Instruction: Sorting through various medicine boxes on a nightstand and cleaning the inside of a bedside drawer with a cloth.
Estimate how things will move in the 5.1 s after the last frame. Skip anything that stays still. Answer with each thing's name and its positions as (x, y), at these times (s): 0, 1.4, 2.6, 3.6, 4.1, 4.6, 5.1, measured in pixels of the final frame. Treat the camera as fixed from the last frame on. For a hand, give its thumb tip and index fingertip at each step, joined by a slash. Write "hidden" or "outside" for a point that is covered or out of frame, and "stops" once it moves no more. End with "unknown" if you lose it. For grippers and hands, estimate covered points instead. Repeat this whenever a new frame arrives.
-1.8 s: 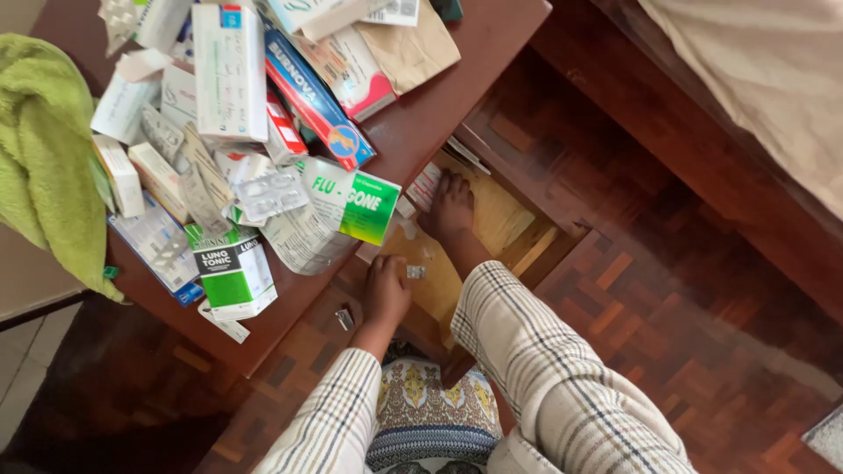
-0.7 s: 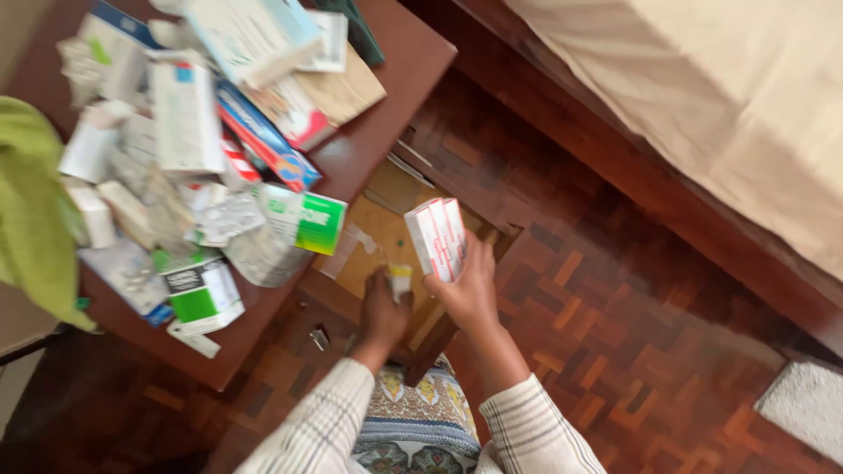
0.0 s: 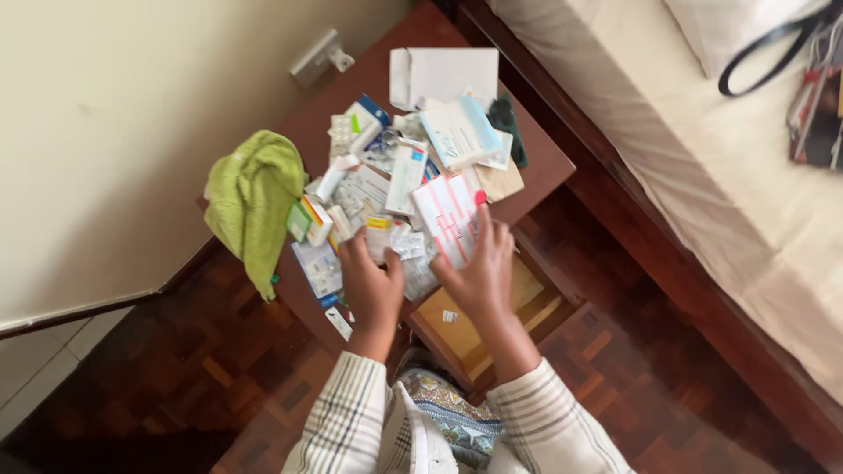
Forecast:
bundle of white and red medicine boxes: (450, 217) (494, 431) (329, 399) (339, 227) (283, 276) (315, 264) (326, 265)
small yellow and white medicine box: (378, 237) (369, 179) stops
left hand: (391, 250)/(365, 228) (455, 473)/(480, 433) outside/(276, 459) (352, 267)/(301, 238) (302, 297)/(257, 312) (320, 278)/(271, 281) (337, 291)/(283, 291)
right hand: (439, 258)/(487, 207) outside/(504, 434) outside (398, 428)/(394, 376) (395, 422)/(390, 376) (404, 415)/(396, 372) (423, 407)/(419, 368)

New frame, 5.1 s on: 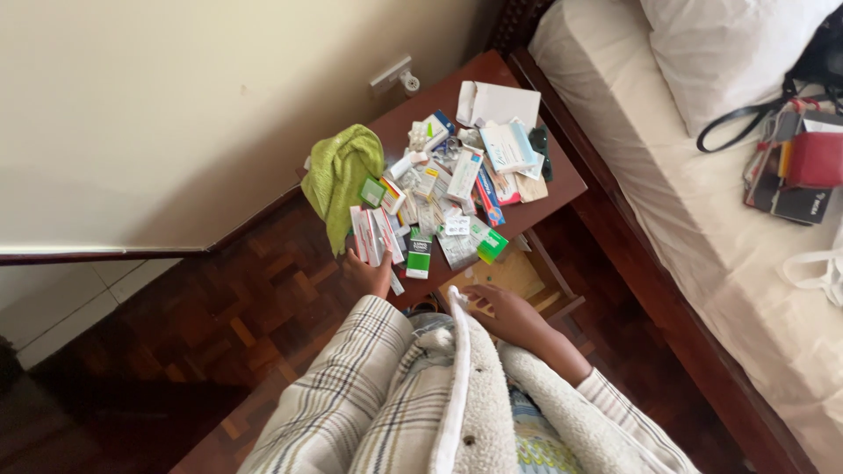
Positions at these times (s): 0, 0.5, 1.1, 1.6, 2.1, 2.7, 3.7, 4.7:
bundle of white and red medicine boxes: (375, 234) (363, 219) stops
stack of white and tan flat packets: hidden hidden (504, 223) (502, 231) (500, 239) (459, 270) (490, 268) (503, 275)
left hand: (391, 248)/(347, 246) (447, 259)/(440, 259) (484, 302)/(482, 292) (472, 291)/(469, 281) (462, 281)/(458, 272) (448, 270)/(443, 266) (463, 267)/(461, 263) (481, 276)/(477, 273)
right hand: (468, 313)/(463, 291) (491, 325)/(486, 302) (498, 287)/(505, 256) (487, 248)/(493, 218) (503, 260)/(503, 251) (480, 262)/(490, 248) (500, 284)/(500, 278) (505, 279)/(522, 275)

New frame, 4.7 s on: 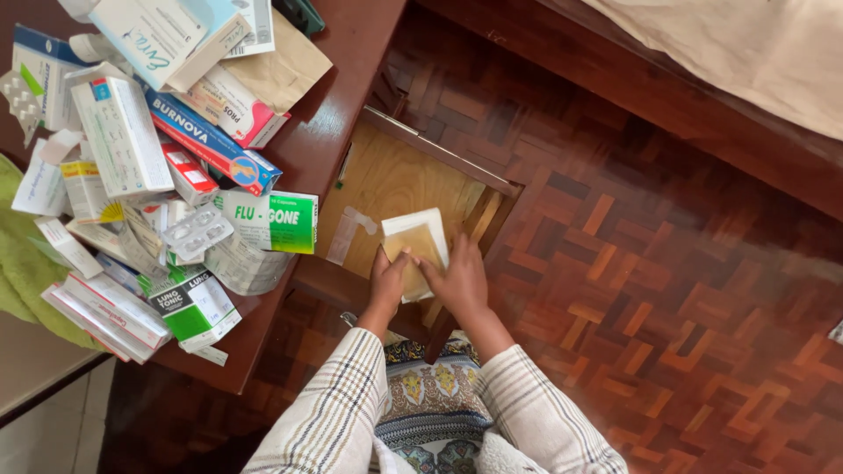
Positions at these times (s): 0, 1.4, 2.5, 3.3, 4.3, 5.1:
stack of white and tan flat packets: (415, 253) (430, 240) (427, 239) (428, 242) (435, 243) (306, 220)
small green pills: hidden hidden hidden (348, 178) (359, 186) (298, 280)
left hand: (404, 248)/(402, 240) (369, 184)/(350, 170) (379, 174)/(365, 155) (348, 205)/(345, 204) (358, 187)/(359, 185) (297, 285)/(298, 274)
right hand: (423, 256)/(454, 230) (429, 251)/(439, 237) (435, 243)/(443, 219) (439, 246)/(431, 233) (447, 246)/(437, 234) (363, 223)/(352, 199)

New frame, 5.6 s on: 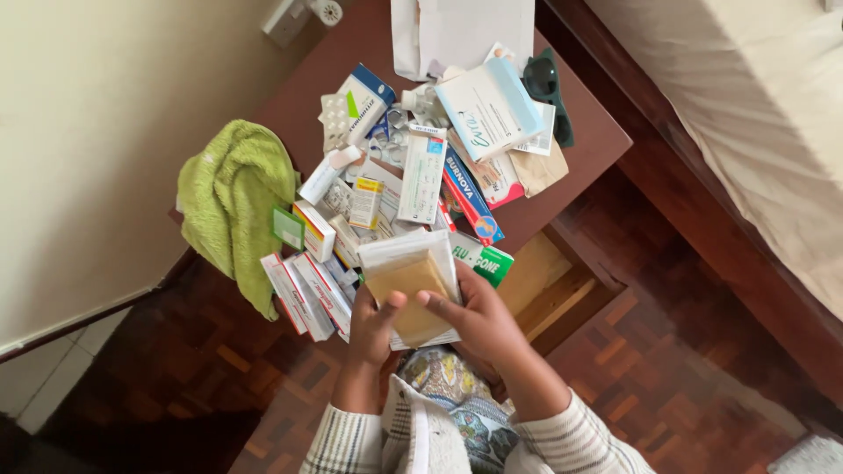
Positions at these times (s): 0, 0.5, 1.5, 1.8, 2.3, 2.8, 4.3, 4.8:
stack of white and tan flat packets: (411, 287) (498, 358) (472, 360) (468, 359) (472, 356) (464, 354) (483, 348) (481, 344)
pink and white adhesive plasters: (430, 257) (430, 257) (430, 257) (430, 257) (430, 257) hidden (534, 235) (454, 258)
left hand: (395, 295)/(405, 271) (510, 377)/(509, 349) (482, 371)/(473, 348) (478, 371)/(469, 349) (482, 367)/(473, 345) (477, 365)/(465, 345) (495, 362)/(487, 334) (491, 358)/(482, 331)
right hand: (423, 295)/(421, 263) (538, 349)/(519, 333) (477, 273)/(473, 273) (469, 282)/(465, 274) (461, 284)/(465, 278) (462, 244)/(467, 240) (532, 262)/(528, 252) (476, 273)/(476, 265)

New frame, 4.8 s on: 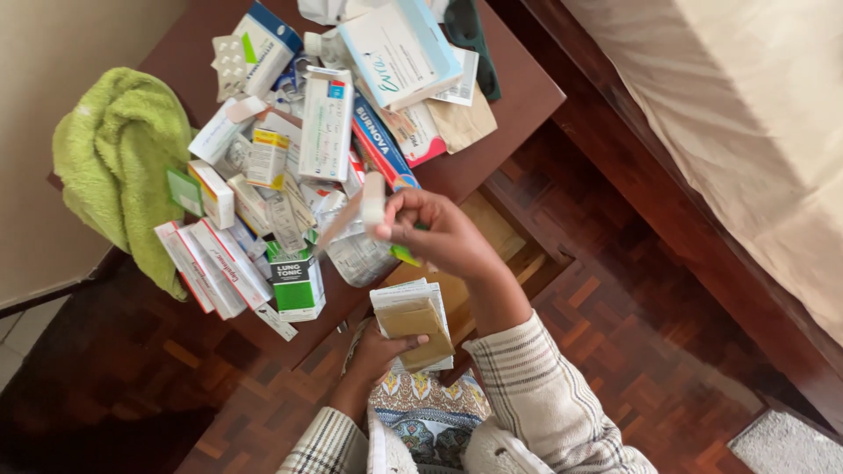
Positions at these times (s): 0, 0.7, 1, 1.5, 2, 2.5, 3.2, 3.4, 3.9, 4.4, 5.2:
stack of white and tan flat packets: (412, 325) (417, 335) (406, 345) (402, 348) (391, 351) (398, 357) (381, 388) (370, 410) (363, 438) (354, 453) (337, 468)
pink and white adhesive plasters: (353, 213) (335, 208) stops
small silver blister pack piece: (420, 285) (420, 285) (420, 285) (420, 285) (420, 285) (420, 285) (420, 285) (420, 285) (420, 285) (410, 292) (321, 404)
left hand: (422, 340)/(415, 312) (421, 349)/(414, 333) (410, 359)/(402, 343) (410, 361)/(399, 340) (401, 363)/(393, 344) (409, 367)/(400, 350) (394, 395)/(386, 374) (382, 415)/(372, 395) (376, 444)/(364, 424) (365, 460)/(353, 439) outside/(340, 445)
right hand: (379, 231)/(386, 226) (464, 243)/(474, 233) (429, 271)/(442, 262) (414, 261)/(417, 260) (418, 247)/(420, 253) (421, 243)/(425, 242) (401, 308)/(400, 304) (378, 354)/(382, 319) (423, 282)/(434, 267) (421, 283)/(434, 274) (386, 310)/(390, 313)

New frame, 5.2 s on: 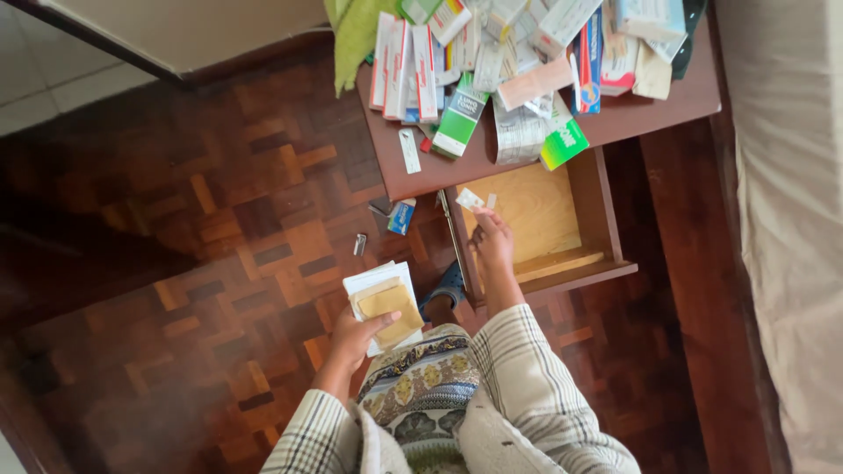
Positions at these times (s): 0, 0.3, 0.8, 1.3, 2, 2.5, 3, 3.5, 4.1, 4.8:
stack of white and tan flat packets: (383, 307) (372, 306) (365, 355) (326, 362) (224, 269) (121, 275) (48, 282) (43, 91) outside outside
small silver blister pack piece: (469, 200) (411, 148) (411, 148) (411, 148) (411, 148) (411, 148) (411, 148) (411, 148) (411, 148) hidden
small green pills: hidden hidden (485, 318) hidden hidden (490, 222) (482, 219) (379, 142) hidden hidden
left hand: (395, 317)/(390, 294) (383, 314)/(378, 287) (371, 380)/(389, 327) (325, 393)/(363, 330) (208, 298)/(266, 236) (118, 295)/(147, 231) (34, 291)/(65, 237) (27, 98)/(64, 49) outside outside
right hand: (480, 210)/(480, 214) (453, 189)/(455, 187) (492, 290)/(466, 286) (347, 285)/(305, 297) (343, 197)/(305, 206) (490, 171)/(458, 164) (487, 165)/(456, 159) (386, 85)/(361, 78) outside outside

